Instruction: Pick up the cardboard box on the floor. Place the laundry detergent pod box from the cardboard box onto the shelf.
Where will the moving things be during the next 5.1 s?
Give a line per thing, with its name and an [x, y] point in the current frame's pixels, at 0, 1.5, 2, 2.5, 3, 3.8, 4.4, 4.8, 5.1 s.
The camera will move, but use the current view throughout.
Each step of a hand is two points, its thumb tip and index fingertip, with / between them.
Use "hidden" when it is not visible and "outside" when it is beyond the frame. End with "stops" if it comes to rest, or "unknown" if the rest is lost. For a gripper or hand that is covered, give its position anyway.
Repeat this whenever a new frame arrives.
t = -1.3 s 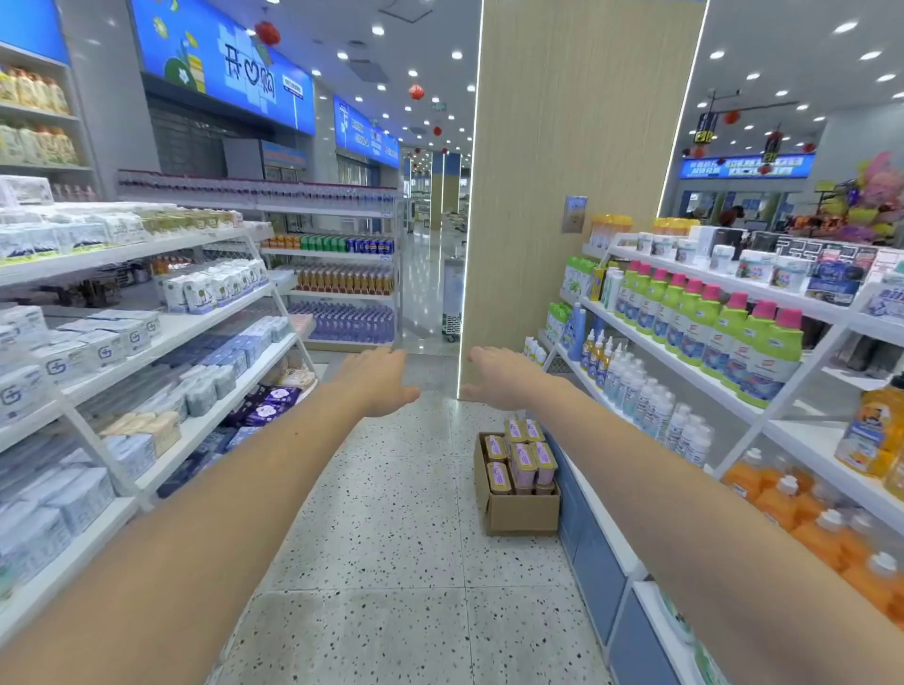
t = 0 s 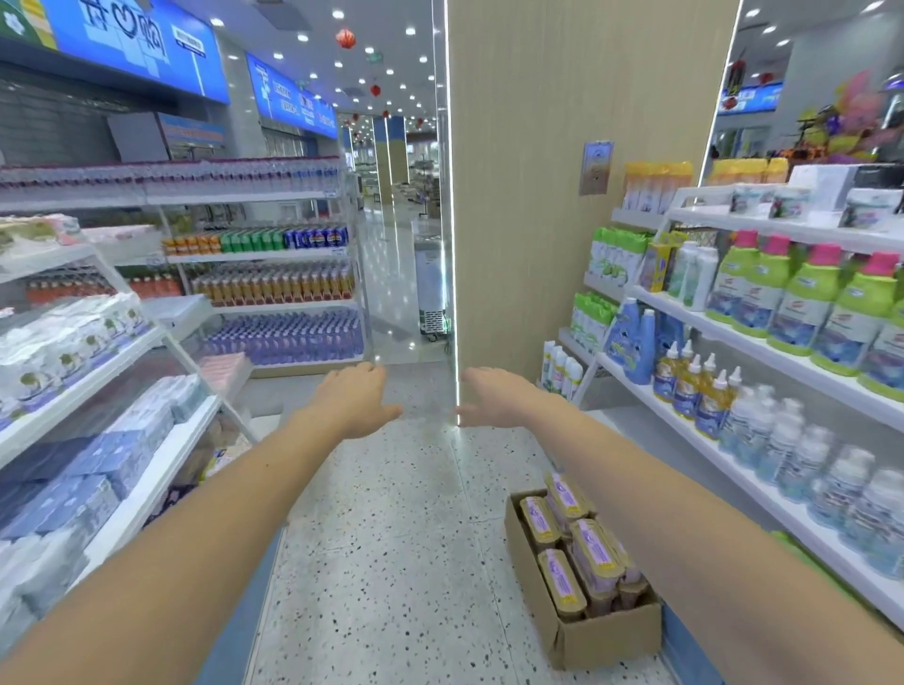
purple detergent pod box with gold lid: [568, 499] [568, 499] [568, 499] [568, 499] [565, 496] [565, 498] [584, 463] [610, 447] [623, 452]
purple detergent pod box with gold lid: [595, 554] [595, 554] [595, 554] [595, 554] [597, 553] [596, 552] [622, 519] [658, 500] [663, 498]
left hand: [405, 395]/[386, 362] [560, 331]/[571, 322] [581, 376]/[591, 372] [563, 431]/[567, 429] [562, 476]/[561, 476] [560, 479]/[557, 485] [579, 440]/[575, 446] [605, 424]/[601, 430] [615, 429]/[612, 434]
right hand: [456, 400]/[466, 372] [595, 352]/[617, 353] [613, 408]/[634, 415] [607, 486]/[626, 498] [609, 552]/[633, 568] [612, 558]/[602, 569] [646, 521]/[640, 532] [677, 500]/[683, 518] [684, 499]/[685, 516]

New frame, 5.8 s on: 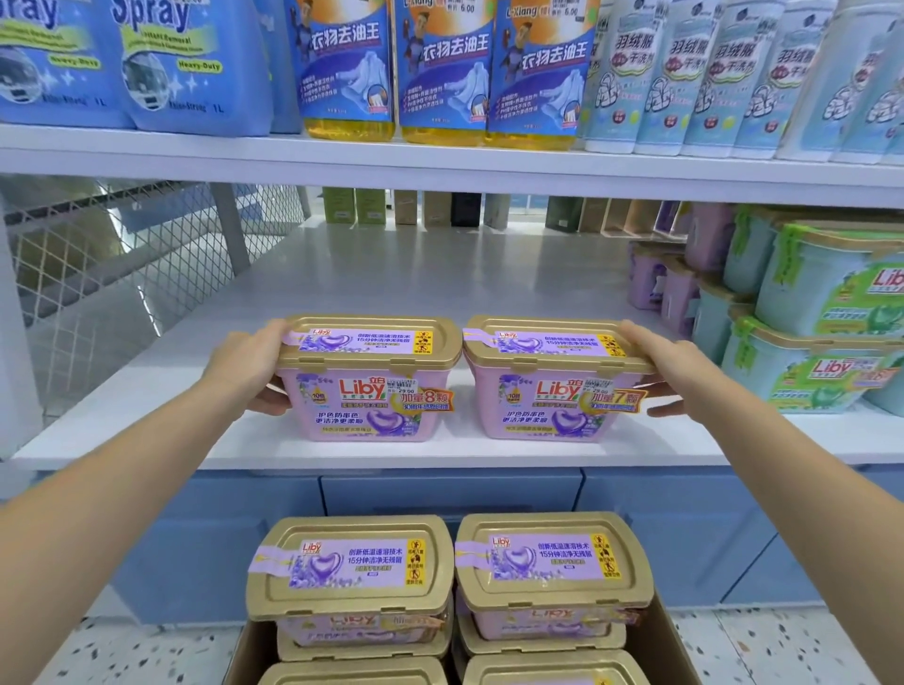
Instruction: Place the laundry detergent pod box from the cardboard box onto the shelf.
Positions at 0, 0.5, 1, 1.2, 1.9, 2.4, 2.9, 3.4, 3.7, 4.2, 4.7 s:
purple detergent pod box with gold lid: [369, 379] [362, 376] [362, 376] [362, 376] [362, 376] [362, 376] [362, 376] [362, 376] [361, 390] [382, 372] [441, 330]
purple detergent pod box with gold lid: [554, 377] [550, 409] [550, 409] [550, 409] [550, 409] [550, 409] [550, 409] [550, 409] [537, 409] [581, 381] [603, 328]
purple detergent pod box with gold lid: [353, 579] [353, 579] [354, 575] [354, 572] [295, 357] [365, 275] [364, 281] [359, 279] [357, 279] [373, 269] [446, 245]
purple detergent pod box with gold lid: [552, 572] [552, 572] [549, 571] [553, 567] [648, 352] [589, 267] [577, 286] [586, 284] [586, 287] [591, 273] [613, 248]
left hand: [283, 316]/[303, 359] [230, 521]/[231, 532] [292, 559]/[295, 591] [282, 557]/[287, 594] [171, 310]/[177, 367] [272, 220]/[274, 268] [287, 224]/[287, 282] [265, 359]/[263, 360] [356, 430]/[334, 397] [387, 391]/[358, 383] [451, 345]/[416, 340]
right hand: [623, 325]/[618, 363] [642, 508]/[648, 517] [611, 547]/[616, 588] [622, 544]/[626, 593] [750, 297]/[762, 336] [671, 209]/[678, 246] [651, 228]/[659, 271] [666, 388]/[649, 382] [571, 441]/[589, 399] [582, 396]/[593, 383] [603, 354]/[632, 356]

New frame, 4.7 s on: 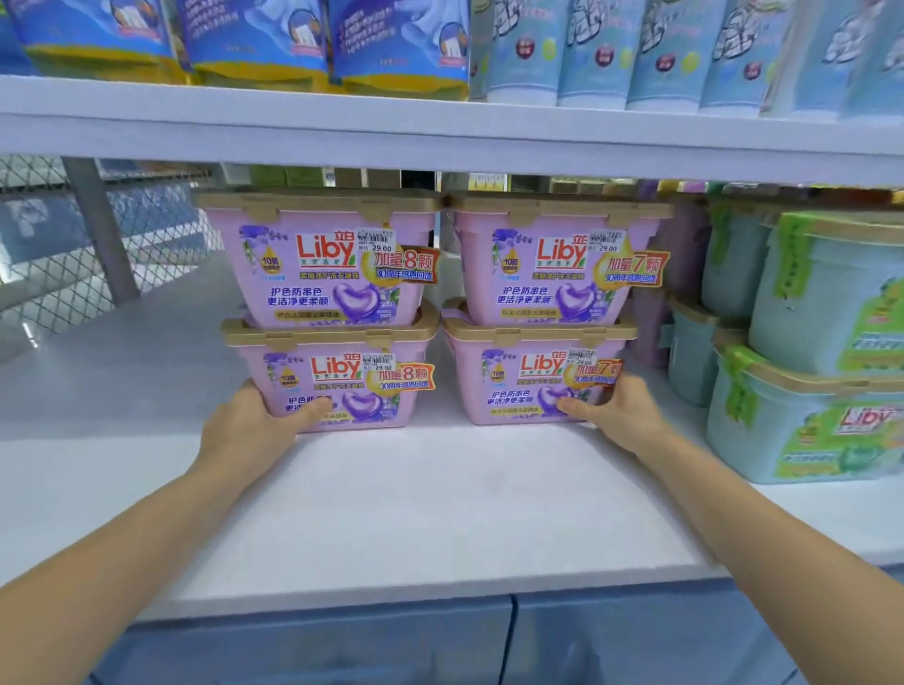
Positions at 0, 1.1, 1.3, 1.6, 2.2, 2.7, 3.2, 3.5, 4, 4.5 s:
purple detergent pod box with gold lid: [333, 374] [401, 329] [400, 330] stops
purple detergent pod box with gold lid: [537, 369] [559, 332] stops
purple detergent pod box with gold lid: [322, 257] [398, 236] stops
purple detergent pod box with gold lid: [554, 258] [577, 242] stops
purple detergent pod box with gold lid: outside outside outside outside outside outside outside outside outside [518, 669]
left hand: [337, 396]/[297, 389] [395, 351]/[361, 342] [392, 359]/[346, 345] [347, 379]/[310, 334] [117, 628]/[100, 498] outside outside outside outside outside
right hand: [552, 400]/[589, 403] [573, 361]/[587, 342] [578, 368]/[603, 344] [592, 382]/[617, 360] [585, 601]/[615, 500] outside outside outside outside [651, 582]/[692, 667]

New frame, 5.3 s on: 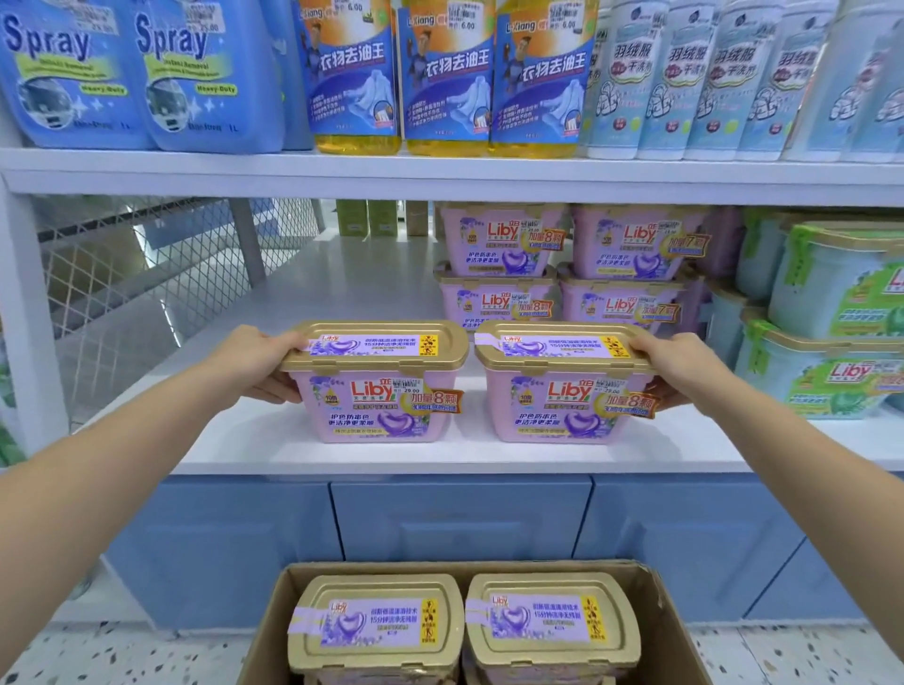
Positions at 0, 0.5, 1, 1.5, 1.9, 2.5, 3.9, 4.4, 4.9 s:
purple detergent pod box with gold lid: [376, 624] [376, 624] [376, 624] [378, 618] [376, 619] [353, 569] [372, 284] stops
purple detergent pod box with gold lid: [551, 621] [551, 621] [551, 621] [550, 617] [552, 616] [585, 545] [577, 292] [584, 290] [594, 288]
left hand: [307, 342]/[303, 369] [297, 322]/[305, 364] [291, 573]/[280, 561] [320, 614]/[300, 625] [322, 613]/[324, 626] [277, 555]/[281, 584] [301, 226]/[300, 269] [275, 326]/[289, 334] [374, 412]/[336, 390]
right hand: [624, 335]/[630, 364] [633, 315]/[632, 365] [638, 531]/[644, 515] [606, 613]/[623, 626] [603, 599]/[608, 632] [649, 506]/[664, 556] [652, 230]/[660, 269] [683, 371]/[662, 370] [578, 423]/[596, 408]

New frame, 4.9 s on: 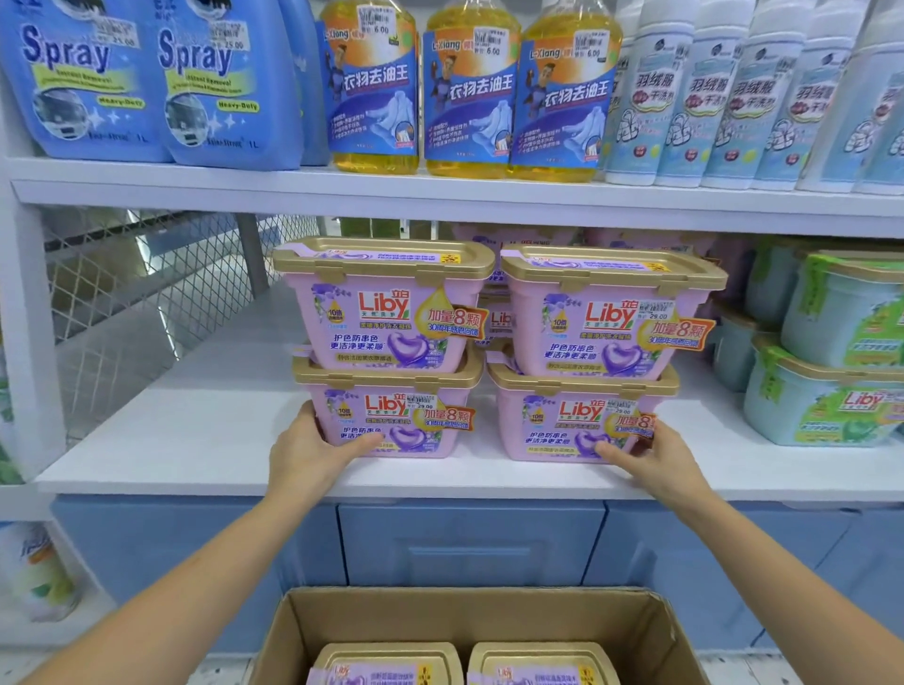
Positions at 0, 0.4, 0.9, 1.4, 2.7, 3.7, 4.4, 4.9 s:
purple detergent pod box with gold lid: [388, 408] [338, 398] [243, 360] [233, 333] [240, 318] stops
purple detergent pod box with gold lid: [581, 414] [520, 404] [388, 362] [359, 330] [370, 312] stops
purple detergent pod box with gold lid: [384, 304] [336, 297] [224, 270] [214, 251] [226, 249] stops
purple detergent pod box with gold lid: [609, 311] [553, 304] [414, 276] [371, 256] stops
left hand: [384, 433]/[344, 409] [329, 421]/[296, 403] [233, 384]/[207, 365] [227, 352]/[200, 335] [242, 374]/[213, 347] outside outside outside
right hand: [592, 448]/[608, 432] [536, 437]/[554, 428] [409, 384]/[430, 386] [385, 352]/[402, 354] [430, 391]/[446, 356] outside outside outside

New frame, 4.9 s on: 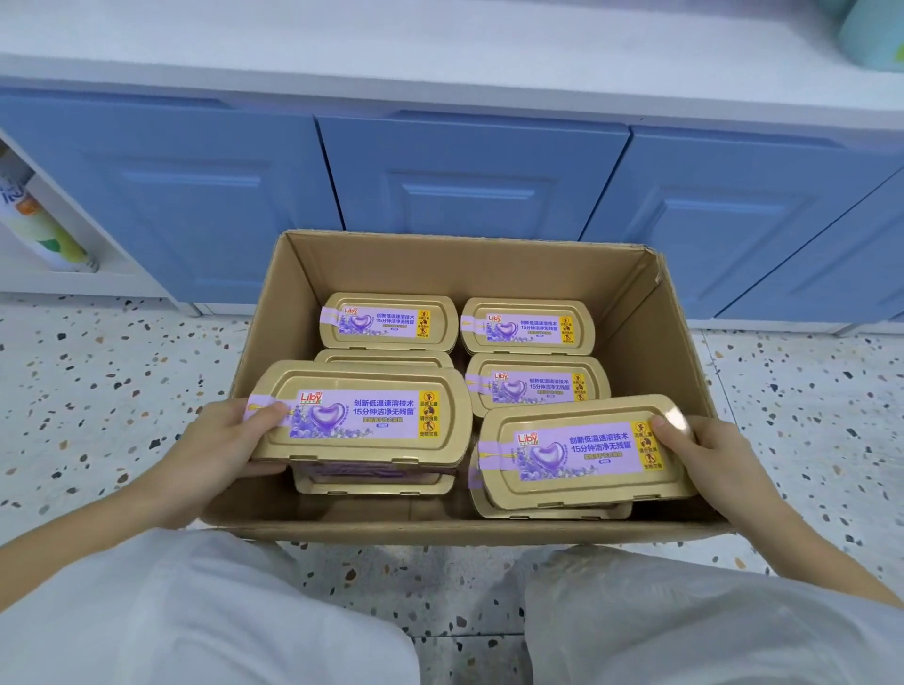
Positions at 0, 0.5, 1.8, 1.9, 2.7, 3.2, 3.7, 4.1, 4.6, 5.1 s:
purple detergent pod box with gold lid: [360, 417] [293, 126] outside outside stops
purple detergent pod box with gold lid: [586, 452] [705, 123] outside outside stops
purple detergent pod box with gold lid: [381, 357] [381, 357] [381, 357] [381, 357] [383, 384] [382, 388] [389, 361] [339, 210] outside outside
purple detergent pod box with gold lid: [537, 383] [537, 383] hidden hidden [538, 388] [537, 390] [555, 369] [637, 227] outside outside
left hand: [283, 395]/[301, 407] [164, 71]/[187, 110] outside outside [337, 371]/[316, 376] [332, 377]/[327, 396] [326, 340]/[324, 372] [235, 149]/[235, 211] outside outside
right hand: [654, 410]/[664, 452] [816, 41]/[807, 118] outside outside [581, 379]/[606, 370] [577, 376]/[573, 395] [611, 350]/[608, 384] [732, 182]/[733, 251] outside outside

